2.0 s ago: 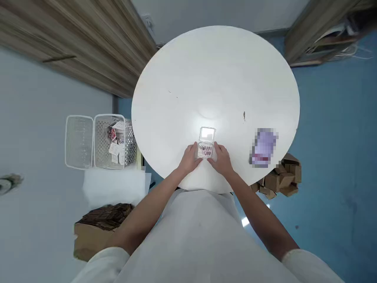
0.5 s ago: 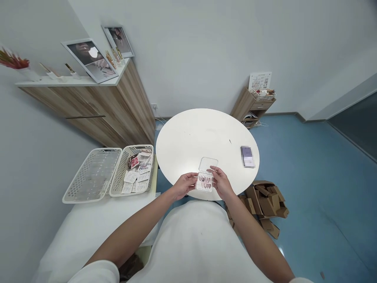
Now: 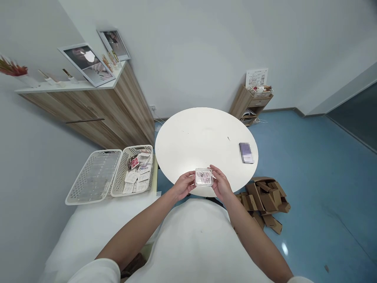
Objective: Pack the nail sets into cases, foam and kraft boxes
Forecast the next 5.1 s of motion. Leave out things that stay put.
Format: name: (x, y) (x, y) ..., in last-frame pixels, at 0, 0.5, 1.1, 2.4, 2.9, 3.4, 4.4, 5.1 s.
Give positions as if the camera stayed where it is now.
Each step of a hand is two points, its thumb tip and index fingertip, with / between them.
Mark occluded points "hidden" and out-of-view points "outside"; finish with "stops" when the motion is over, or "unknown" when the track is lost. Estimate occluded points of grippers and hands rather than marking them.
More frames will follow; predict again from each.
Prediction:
clear plastic case with nail set: (204, 177) (206, 179) (212, 179) (185, 168) (166, 158) stops
left hand: (197, 176)/(197, 173) (196, 175)/(200, 175) (210, 184)/(209, 182) (182, 176)/(179, 167) (167, 164)/(164, 157) (168, 164)/(164, 156) (189, 190)/(186, 184) (162, 248)/(156, 239)
right hand: (213, 172)/(210, 167) (213, 181)/(213, 175) (219, 180)/(218, 177) (191, 174)/(187, 166) (172, 163)/(170, 156) (172, 163)/(170, 156) (194, 180)/(190, 169) (164, 233)/(155, 227)

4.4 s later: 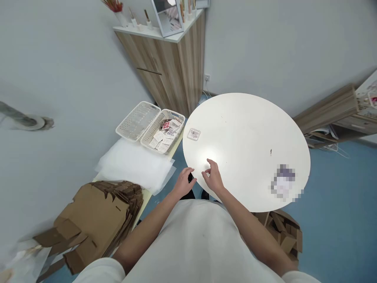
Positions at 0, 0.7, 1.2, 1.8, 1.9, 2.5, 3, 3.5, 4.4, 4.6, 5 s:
white foam sheet: (135, 165) (135, 165) (135, 165) (135, 165) (135, 165) (129, 162) (129, 164) (128, 168) (185, 163) (199, 161) (227, 161)
left hand: (196, 178)/(196, 171) (152, 205)/(152, 195) (146, 195)/(147, 187) (139, 163)/(141, 167) (140, 163)/(141, 168) (141, 166)/(144, 168) (138, 168)/(140, 168) (131, 174)/(130, 172) (181, 175)/(172, 169) (196, 177)/(187, 166) (215, 176)/(215, 162)
right hand: (205, 173)/(207, 160) (158, 196)/(155, 187) (156, 188)/(154, 182) (149, 168)/(149, 158) (149, 170)/(150, 159) (144, 170)/(141, 166) (142, 163)/(140, 158) (143, 164)/(136, 162) (199, 174)/(195, 163) (215, 172)/(215, 161) (241, 174)/(245, 166)

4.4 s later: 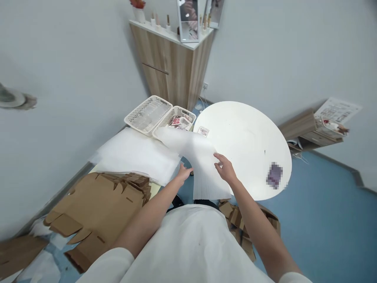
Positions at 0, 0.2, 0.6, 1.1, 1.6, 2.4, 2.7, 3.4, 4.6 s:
white foam sheet: (199, 156) (211, 155) (230, 158) (229, 160) (232, 156) (235, 158) (232, 156) (226, 154) (226, 154)
left hand: (194, 167)/(182, 163) (208, 169)/(197, 161) (224, 170)/(222, 158) (221, 164)/(221, 152) (221, 160)/(220, 148) (224, 159)/(225, 147) (224, 163)/(226, 152) (225, 167)/(226, 159) (200, 138)/(199, 133)
right hand: (217, 164)/(213, 155) (230, 163)/(229, 154) (246, 168)/(247, 162) (246, 159)/(244, 155) (252, 160)/(254, 156) (244, 164)/(251, 156) (232, 175)/(236, 166) (236, 173)/(239, 165) (203, 137)/(206, 134)

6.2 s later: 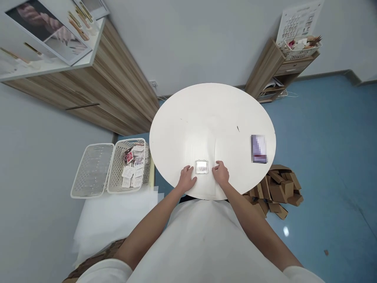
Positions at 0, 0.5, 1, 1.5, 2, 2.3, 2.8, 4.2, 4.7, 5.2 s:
white foam sheet: (200, 157) (209, 157) (209, 157) (208, 160) (208, 155) (208, 152) (208, 154) (207, 160) stops
left hand: (195, 178)/(194, 168) (212, 191)/(207, 175) (204, 192)/(205, 186) (201, 191)/(204, 187) (196, 171)/(197, 171) (195, 166)/(196, 168) (200, 170)/(209, 167) (202, 175)/(203, 173) (196, 171)/(196, 170) (206, 182)/(208, 169)
right hand: (215, 169)/(217, 163) (219, 195)/(215, 182) (221, 190)/(219, 188) (223, 185)/(221, 187) (226, 169)/(225, 173) (224, 165)/(224, 168) (219, 169)/(212, 168) (216, 174)/(214, 170) (221, 167)/(217, 162) (214, 183)/(212, 170)

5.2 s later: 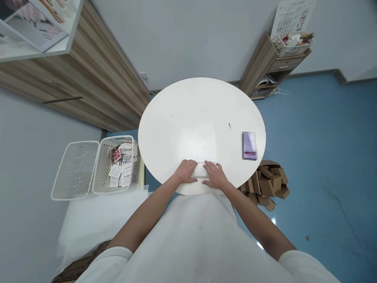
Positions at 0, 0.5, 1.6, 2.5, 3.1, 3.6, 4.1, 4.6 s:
white foam sheet: (199, 159) (198, 166) (195, 158) (196, 162) (198, 161) (199, 164) (197, 168) (189, 173)
left hand: (197, 180)/(199, 166) (196, 187)/(197, 181) (192, 175)/(190, 162) (186, 167)/(186, 170) (192, 171)/(190, 162) (200, 179)/(202, 169) (189, 179)/(184, 169) (184, 178)/(180, 177)
right hand: (204, 180)/(203, 168) (205, 185)/(203, 177) (205, 175)/(201, 165) (207, 164)/(206, 164) (211, 165)/(215, 155) (212, 167)/(214, 167) (208, 177)/(206, 170) (196, 182)/(196, 174)

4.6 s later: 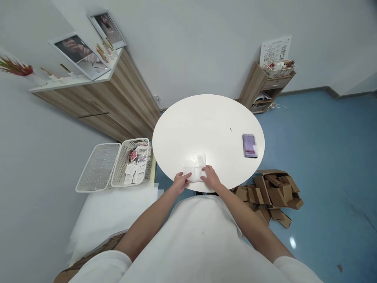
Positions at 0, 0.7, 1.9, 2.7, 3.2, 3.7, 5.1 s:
white foam sheet: (196, 170) (201, 166) (201, 168) (201, 169) (199, 163) (199, 163) (162, 148)
left hand: (191, 173)/(187, 174) (202, 178)/(205, 177) (199, 187)/(201, 170) (200, 170)/(200, 170) (196, 167)/(189, 163) (196, 167)/(194, 168) (164, 160)/(159, 155)
right hand: (202, 178)/(202, 171) (204, 178)/(202, 171) (205, 180)/(200, 174) (202, 172)/(203, 168) (202, 169)/(203, 159) (202, 174)/(202, 166) (166, 162)/(167, 151)

